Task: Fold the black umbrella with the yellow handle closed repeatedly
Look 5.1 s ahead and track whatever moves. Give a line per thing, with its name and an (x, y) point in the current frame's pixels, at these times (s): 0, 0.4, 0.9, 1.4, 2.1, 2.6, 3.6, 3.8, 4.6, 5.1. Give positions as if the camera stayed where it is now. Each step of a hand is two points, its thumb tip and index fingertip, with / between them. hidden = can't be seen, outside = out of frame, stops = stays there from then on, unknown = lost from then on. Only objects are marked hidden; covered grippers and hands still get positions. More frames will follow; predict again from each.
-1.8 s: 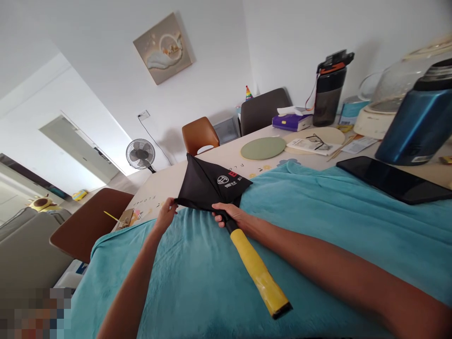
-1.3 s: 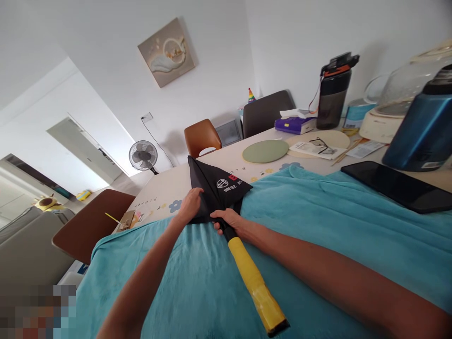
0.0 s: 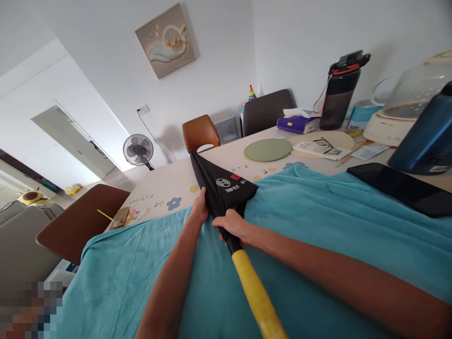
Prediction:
black umbrella with yellow handle: (220, 211) (217, 214) (211, 215) (214, 207) (216, 208) (216, 206) (215, 206) (215, 206) (213, 199) (217, 193)
left hand: (207, 188)/(213, 191) (207, 188)/(214, 189) (202, 190)/(212, 191) (195, 185)/(189, 184) (229, 179)/(235, 182) (205, 168)/(212, 162) (165, 210)/(173, 205) (197, 196)/(202, 187) unknown
right hand: (213, 220)/(218, 221) (206, 229)/(212, 225) (199, 223)/(199, 223) (206, 218)/(209, 218) (207, 219)/(209, 218) (204, 217)/(207, 220) (206, 211)/(209, 215) (204, 211)/(208, 215) (206, 200)/(204, 210) (206, 196)/(208, 199)

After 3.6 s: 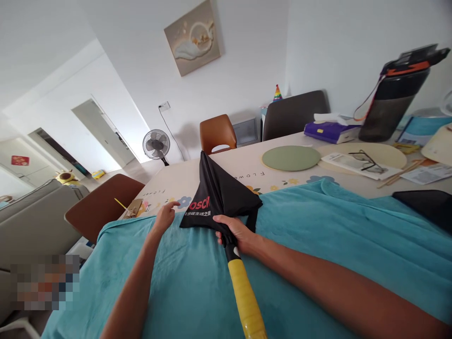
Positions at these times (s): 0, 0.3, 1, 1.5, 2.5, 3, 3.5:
black umbrella with yellow handle: (225, 213) (225, 213) (224, 207) (229, 201) (218, 217) (222, 214) (226, 217)
left hand: (175, 209)/(183, 205) (207, 199)/(214, 190) unknown
right hand: (215, 217)/(218, 222) (213, 217)/(217, 222) (216, 207)/(213, 216) (217, 202)/(219, 206) (205, 227)/(206, 232) (211, 221)/(213, 224) unknown

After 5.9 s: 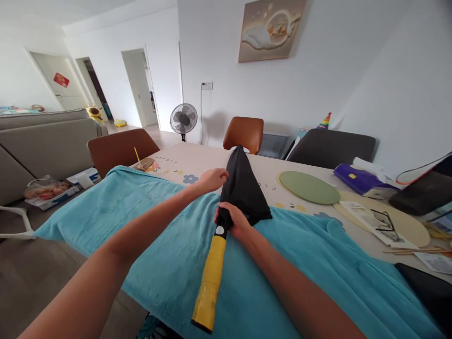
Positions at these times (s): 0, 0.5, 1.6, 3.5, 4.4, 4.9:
black umbrella with yellow handle: (232, 202) (228, 212) (230, 199) (233, 200) (230, 205) (228, 211)
left hand: (224, 180)/(229, 180) (262, 200)/(266, 203) (194, 174)/(198, 172) unknown
right hand: (218, 205)/(220, 206) (220, 204)/(222, 206) (222, 198)/(224, 205) (226, 192)/(226, 195) unknown

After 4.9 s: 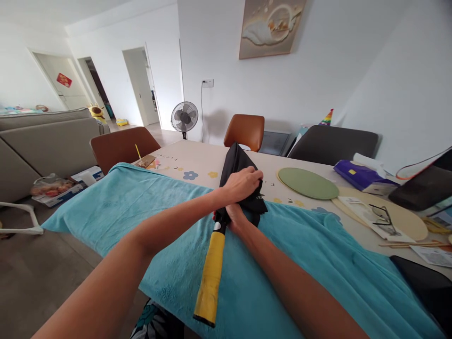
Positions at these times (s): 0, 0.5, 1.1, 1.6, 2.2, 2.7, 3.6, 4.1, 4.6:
black umbrella with yellow handle: (226, 205) (226, 194) (226, 196) (226, 197) (229, 194) (226, 195) (236, 188) (235, 189) (225, 200)
left hand: (256, 180)/(260, 181) (193, 186)/(195, 183) (190, 184)/(191, 179) (218, 210)/(214, 219) (213, 199)/(223, 193) (204, 195)/(208, 195) (220, 191)/(231, 187) (222, 204)/(225, 206) (221, 208)/(228, 205)
right hand: (217, 197)/(214, 200) (220, 193)/(221, 199) (219, 197)/(222, 201) (218, 198)/(220, 200) (219, 196)/(221, 199) (219, 198)/(221, 199) (227, 190)/(225, 190) (228, 185)/(226, 187) (215, 199)/(213, 203)

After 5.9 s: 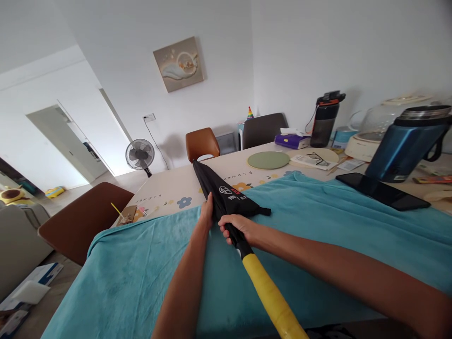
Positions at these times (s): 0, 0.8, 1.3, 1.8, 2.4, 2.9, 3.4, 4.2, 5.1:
black umbrella with yellow handle: (229, 215) (231, 218) (233, 209) (231, 211) (229, 211) (237, 207) (236, 209) (239, 213) (239, 206)
left hand: (212, 193)/(219, 198) (245, 195)/(249, 197) (217, 176)/(222, 173) (185, 207)/(187, 206) (186, 205)/(196, 205) unknown
right hand: (219, 223)/(223, 225) (224, 219)/(225, 220) (223, 215)/(225, 218) (224, 212)/(228, 217) (223, 214)/(227, 217) (230, 204)/(229, 210) (230, 205)/(231, 208) (230, 210)/(232, 212) (231, 208)/(233, 211)

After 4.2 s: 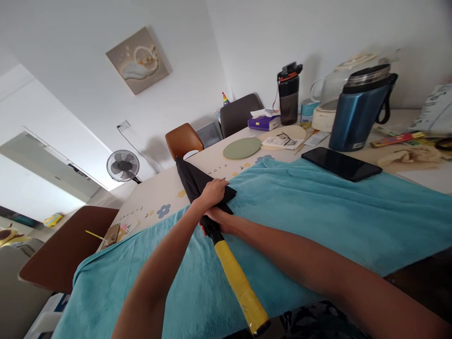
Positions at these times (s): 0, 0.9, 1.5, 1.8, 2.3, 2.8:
left hand: (223, 187)/(231, 184) (173, 192)/(176, 190) (158, 207)/(160, 204) (157, 207)/(161, 205) (165, 225)/(169, 223) (185, 206)/(188, 200)

